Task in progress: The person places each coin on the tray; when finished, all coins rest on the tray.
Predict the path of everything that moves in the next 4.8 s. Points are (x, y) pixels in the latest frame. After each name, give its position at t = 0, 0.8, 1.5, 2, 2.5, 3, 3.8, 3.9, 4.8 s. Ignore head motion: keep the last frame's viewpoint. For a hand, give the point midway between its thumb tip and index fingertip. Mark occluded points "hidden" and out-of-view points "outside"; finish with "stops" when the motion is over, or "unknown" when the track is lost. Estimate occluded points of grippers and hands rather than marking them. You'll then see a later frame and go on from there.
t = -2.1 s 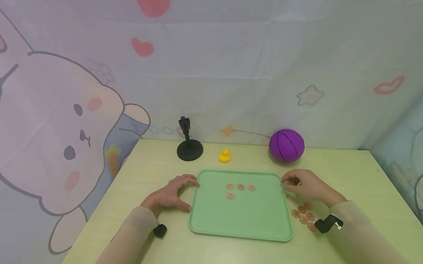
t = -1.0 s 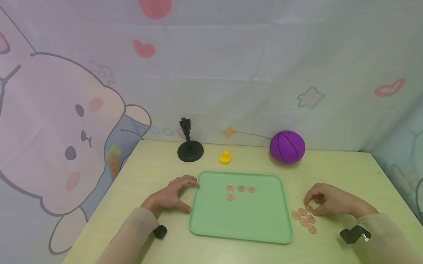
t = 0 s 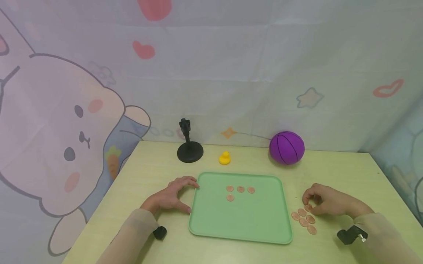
copper coin: (309, 208) (307, 204) (302, 196) (289, 192) (269, 190) (252, 193) (242, 200) stops
right hand: (300, 203) (299, 201) (292, 192) (281, 189) (263, 186) (247, 190) (238, 196) (238, 195) (237, 192)

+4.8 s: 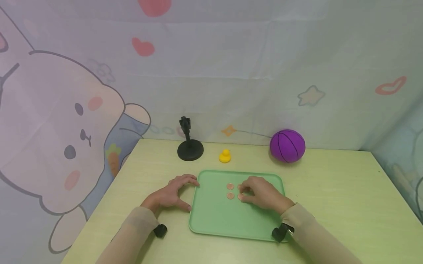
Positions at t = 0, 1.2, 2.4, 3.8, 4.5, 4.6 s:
copper coin: (302, 211) (302, 211) (301, 210) (299, 204) stops
right hand: (237, 191) (283, 185) (293, 202) (292, 199) stops

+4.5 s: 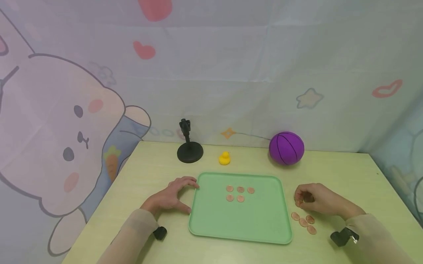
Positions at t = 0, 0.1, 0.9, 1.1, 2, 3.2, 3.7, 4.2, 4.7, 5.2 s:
copper coin: (299, 203) (299, 202) (299, 201) (300, 201) (296, 196) (256, 198) (253, 200) stops
right hand: (291, 199) (291, 198) (289, 198) (289, 198) (287, 194) (251, 195) (248, 196) (248, 195) (247, 195) (262, 187)

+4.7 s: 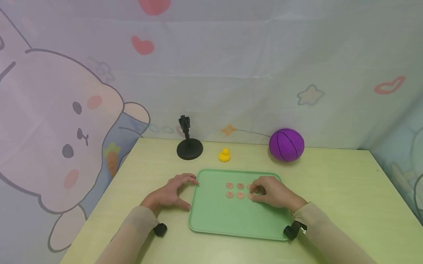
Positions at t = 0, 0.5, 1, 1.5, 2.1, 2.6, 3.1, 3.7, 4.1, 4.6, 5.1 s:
copper coin: (303, 219) (303, 219) (303, 219) (303, 219) (301, 216) (299, 212) (299, 209) (299, 209) (300, 209) (301, 206) (302, 203)
right hand: (247, 192) (261, 184) (281, 188) (288, 204) (289, 205) (289, 205) (291, 205) (290, 204) (291, 204) (292, 203) (292, 201)

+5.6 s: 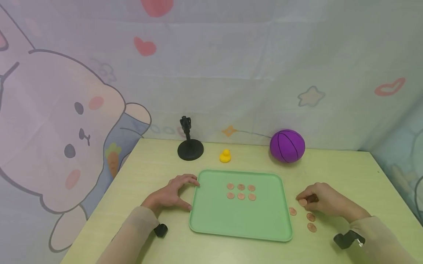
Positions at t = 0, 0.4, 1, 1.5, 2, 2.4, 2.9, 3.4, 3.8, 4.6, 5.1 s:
copper coin: (303, 202) (304, 202) (290, 195) (265, 197) (245, 201) (237, 205) (234, 206) stops
right hand: (293, 200) (294, 200) (282, 192) (259, 194) (240, 198) (235, 202) (234, 203) (231, 202) (230, 202) (263, 188) (285, 197)

